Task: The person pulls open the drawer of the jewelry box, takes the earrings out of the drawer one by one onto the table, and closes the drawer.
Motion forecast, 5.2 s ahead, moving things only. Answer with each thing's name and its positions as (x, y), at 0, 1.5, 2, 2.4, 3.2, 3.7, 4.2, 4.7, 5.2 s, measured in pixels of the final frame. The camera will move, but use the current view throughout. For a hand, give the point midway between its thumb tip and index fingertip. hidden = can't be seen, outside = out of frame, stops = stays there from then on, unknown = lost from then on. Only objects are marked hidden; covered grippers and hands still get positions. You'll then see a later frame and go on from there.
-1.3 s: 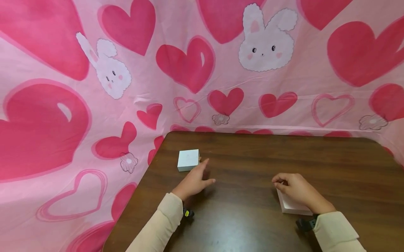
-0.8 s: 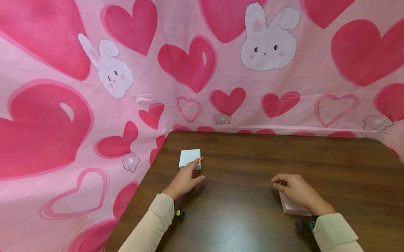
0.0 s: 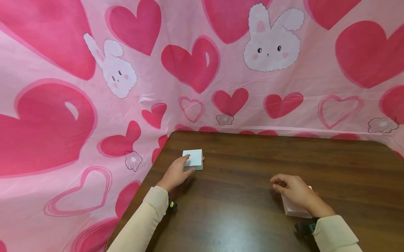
light blue jewelry box with sliding drawer: (193, 159) (192, 159) (193, 160) (194, 160) (195, 161) (197, 162) (198, 165) (200, 168) (201, 170)
right hand: (274, 186) (266, 185) (263, 183) (260, 184) (256, 183) (253, 182) (251, 182) (248, 182) (247, 183)

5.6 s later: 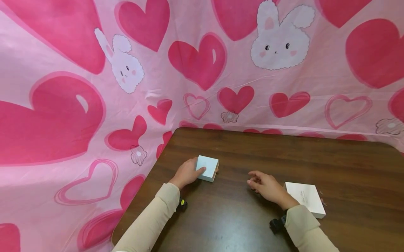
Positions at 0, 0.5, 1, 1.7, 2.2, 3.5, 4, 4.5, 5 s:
light blue jewelry box with sliding drawer: (207, 168) (208, 169) (210, 172) (213, 174) (215, 176) (217, 179) stops
left hand: (201, 164) (202, 165) (204, 167) (207, 170) (209, 172) (211, 174) stops
right hand: (248, 180) (244, 179) (240, 179) (236, 180) (233, 180) (229, 181) stops

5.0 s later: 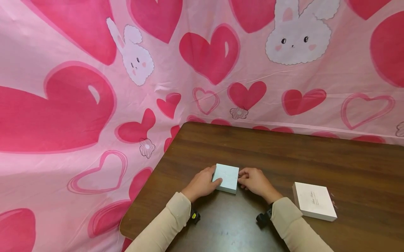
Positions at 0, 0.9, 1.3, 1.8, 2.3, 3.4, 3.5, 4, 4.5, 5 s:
left hand: (219, 173) (221, 174) (221, 174) (224, 174) (229, 179) stops

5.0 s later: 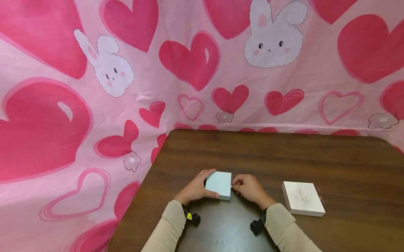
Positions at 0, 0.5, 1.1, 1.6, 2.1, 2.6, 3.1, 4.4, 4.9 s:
right hand: (233, 189) (234, 189) (235, 189) (237, 189) (238, 189) (240, 190) (241, 190) (245, 190) (245, 190)

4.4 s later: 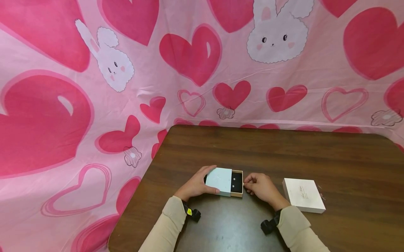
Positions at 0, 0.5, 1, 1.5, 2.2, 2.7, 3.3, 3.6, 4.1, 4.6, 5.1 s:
right hand: (245, 186) (246, 186) (246, 186) (246, 185) (249, 181) (248, 178) (244, 176) (243, 175) (239, 176) (238, 176) (235, 177)

